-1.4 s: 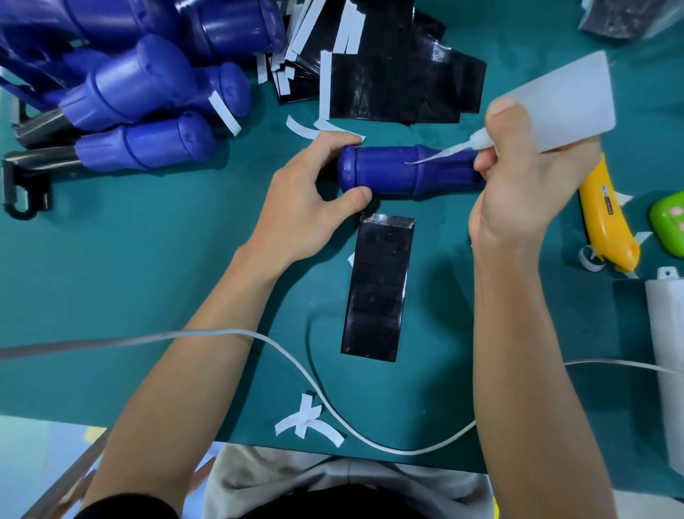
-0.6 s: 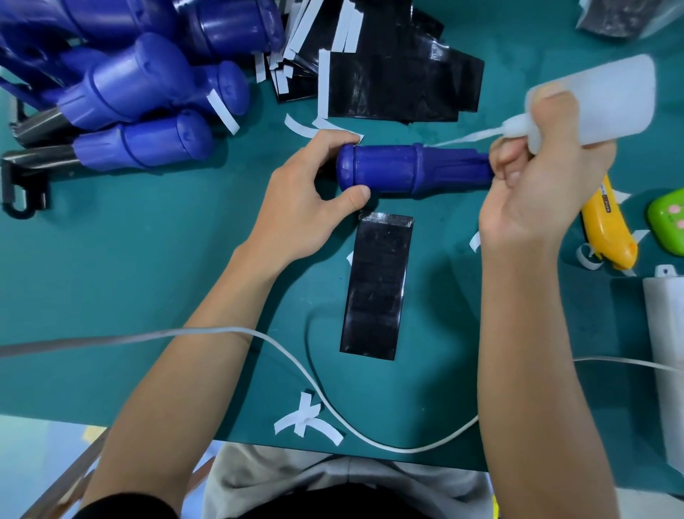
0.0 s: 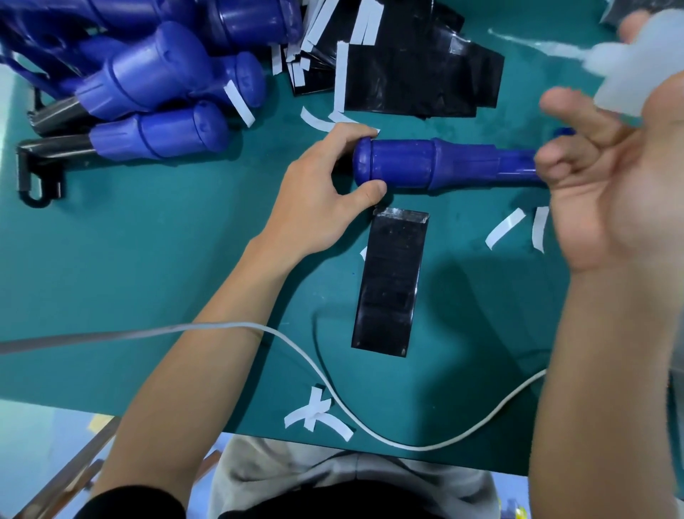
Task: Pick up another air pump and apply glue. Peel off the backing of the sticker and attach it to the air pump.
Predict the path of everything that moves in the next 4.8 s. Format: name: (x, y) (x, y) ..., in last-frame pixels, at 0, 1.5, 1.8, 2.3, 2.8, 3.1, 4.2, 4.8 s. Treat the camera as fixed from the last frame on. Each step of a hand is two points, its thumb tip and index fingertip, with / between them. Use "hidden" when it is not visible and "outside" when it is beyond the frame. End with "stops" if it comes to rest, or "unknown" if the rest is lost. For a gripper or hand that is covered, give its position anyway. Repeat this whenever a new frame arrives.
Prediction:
white glue bottle with long nozzle: (647, 70) (511, 105) stops
black ProTaper sticker: (390, 281) (390, 281) (381, 282) (437, 216) (411, 222) (403, 224) stops
left hand: (378, 190)/(370, 143) (379, 188)/(371, 141) (379, 188)/(372, 139) (352, 178)/(350, 129) (378, 196)/(379, 215) (373, 194)/(373, 217) (368, 187)/(347, 219) (379, 149)/(380, 143)
right hand: (656, 86)/(589, 85) (595, 120)/(613, 138) (367, 253)/(400, 247) (458, 210)/(442, 202) (430, 188)/(425, 206) (426, 185)/(421, 205) (424, 190)/(421, 216) (457, 154)/(469, 142)

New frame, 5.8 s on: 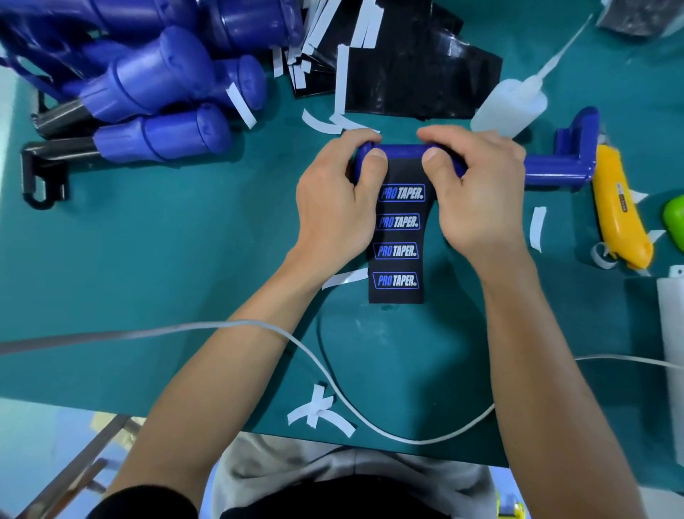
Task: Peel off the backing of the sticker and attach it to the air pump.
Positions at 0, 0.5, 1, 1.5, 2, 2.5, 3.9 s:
blue plastic air pump: (474, 168) (481, 172) (489, 172) (496, 173) (477, 206) (469, 214) (406, 220)
black ProTaper sticker: (398, 232) (397, 211) (400, 193) (405, 171) (409, 180) (394, 191) (445, 156)
left hand: (368, 151)/(375, 142) (393, 196)/(345, 113) (378, 187)/(358, 116) (381, 193)/(361, 109) (397, 199)/(376, 154) (384, 214)/(366, 135) (419, 211)/(412, 162)
right hand: (435, 146)/(421, 130) (466, 190)/(471, 163) (476, 193)/(478, 162) (477, 191)/(479, 164) (471, 232)/(481, 217) (450, 232)/(462, 243) (455, 169)/(441, 138)

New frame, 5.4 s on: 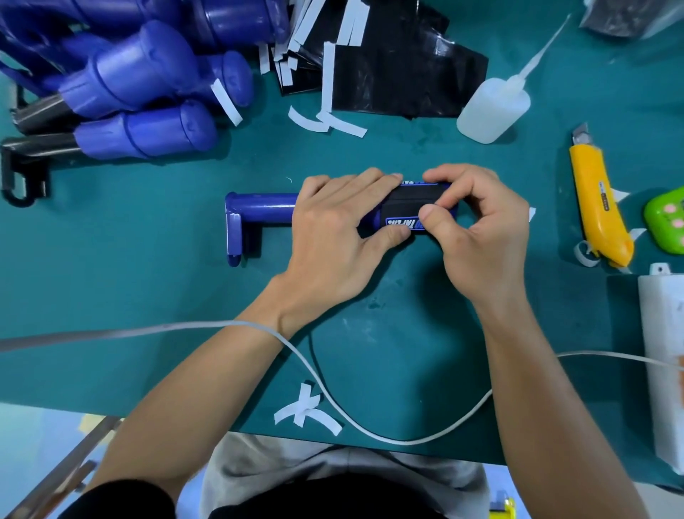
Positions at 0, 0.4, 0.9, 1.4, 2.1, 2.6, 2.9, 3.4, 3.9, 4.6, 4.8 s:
blue plastic air pump: (344, 208) (347, 211) (347, 206) (348, 202) (349, 208) (346, 213) (345, 213) (341, 193) stops
left hand: (407, 225)/(390, 182) (408, 220)/(394, 188) (415, 210)/(396, 182) (410, 203)/(397, 171) (399, 191)/(399, 183) (389, 190)/(395, 190) (416, 231)/(399, 181) (398, 203)/(394, 163) (406, 206)/(397, 167) (400, 203)/(395, 166) (398, 211)/(394, 164)
right hand: (429, 209)/(438, 212) (428, 217)/(443, 220) (429, 212)/(450, 208) (447, 185)/(465, 181) (444, 205)/(476, 190) (428, 205)/(445, 176) (419, 211)/(435, 179) (418, 221)/(423, 172) (420, 231)/(419, 175) (465, 213)/(444, 170) (443, 251)/(422, 180)

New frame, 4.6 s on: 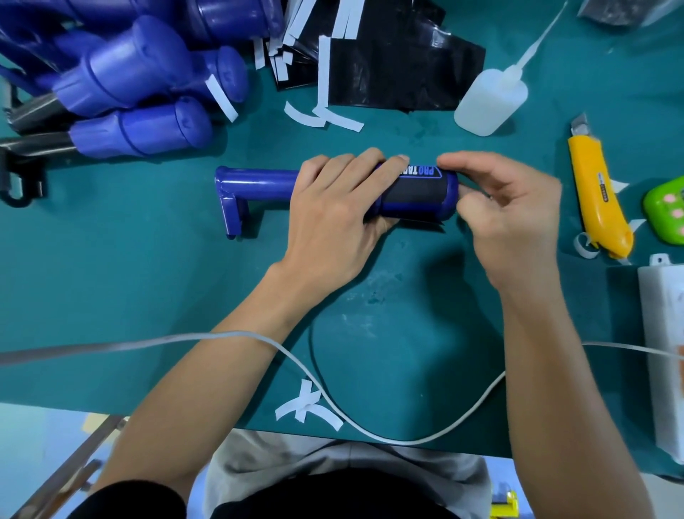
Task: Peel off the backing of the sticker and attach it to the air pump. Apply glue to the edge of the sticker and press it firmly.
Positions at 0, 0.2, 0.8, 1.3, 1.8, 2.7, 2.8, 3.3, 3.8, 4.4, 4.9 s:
white glue bottle with long nozzle: (492, 101) (492, 101) (492, 101) (492, 101) (492, 101) (539, 125) (533, 161) (544, 150) (537, 154) (545, 165) (519, 188)
black ProTaper sticker: (415, 193) (413, 192) (413, 189) (413, 187) (413, 188) (413, 188) (414, 189) (411, 177) stops
left hand: (398, 196)/(392, 159) (396, 205)/(391, 157) (410, 203)/(391, 158) (403, 193)/(396, 160) (407, 203)/(395, 160) (405, 207)/(390, 160) (405, 207)/(390, 161) (402, 191)/(385, 151) (401, 189)/(385, 149) (405, 187)/(386, 149) (399, 194)/(384, 147)
right hand: (462, 205)/(441, 162) (441, 244)/(419, 173) (421, 212)/(427, 160) (430, 200)/(430, 158) (435, 195)/(430, 155) (518, 137)/(539, 117) (515, 166)/(560, 143) (527, 167)/(543, 142) (522, 162)/(516, 140) (505, 179)/(506, 140) (475, 191)/(470, 177)

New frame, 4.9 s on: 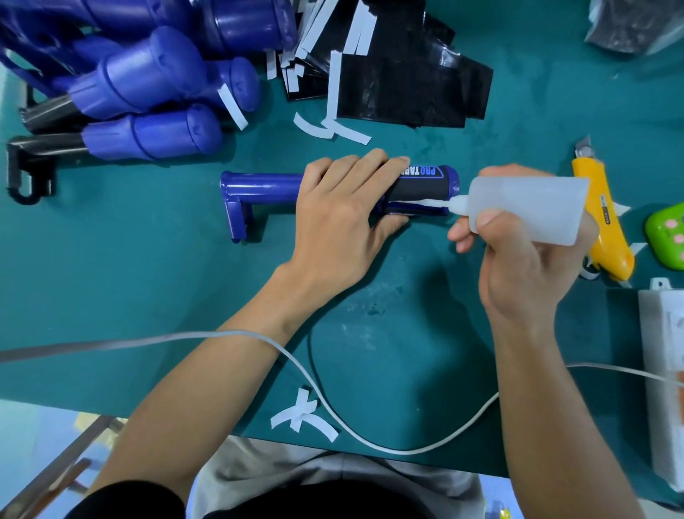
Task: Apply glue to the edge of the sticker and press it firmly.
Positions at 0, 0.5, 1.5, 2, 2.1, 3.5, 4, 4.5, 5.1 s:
white glue bottle with long nozzle: (524, 210) (517, 210) (515, 211) (521, 212) (521, 211) (536, 208) (547, 207) (547, 204) (559, 203)
right hand: (480, 209)/(476, 196) (473, 208)/(467, 196) (470, 206)/(468, 200) (476, 207)/(471, 194) (475, 206)/(470, 193) (489, 205)/(484, 196) (497, 203)/(496, 198) (505, 211)/(502, 207) (507, 206)/(506, 197)

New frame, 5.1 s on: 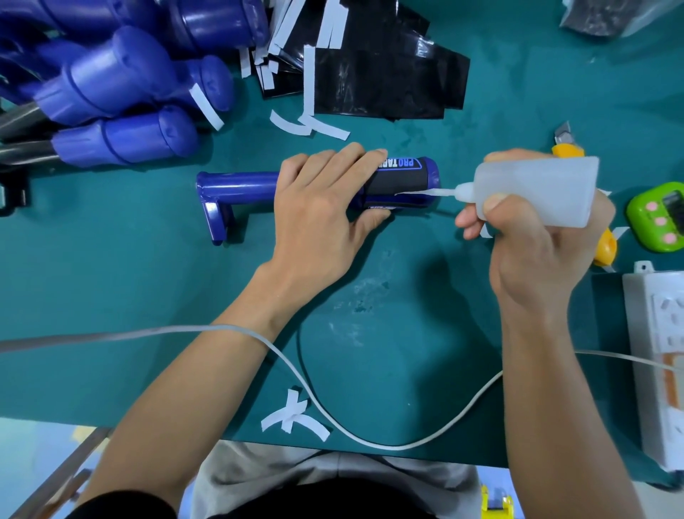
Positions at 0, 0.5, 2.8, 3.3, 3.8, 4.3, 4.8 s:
white glue bottle with long nozzle: (532, 192) (540, 188) (581, 181) (530, 187) (496, 193) stops
right hand: (485, 196)/(481, 188) (496, 193)/(492, 187) (531, 193)/(536, 184) (487, 190)/(484, 176) (458, 194)/(450, 189) (460, 195)/(450, 184) (461, 193)/(452, 182)

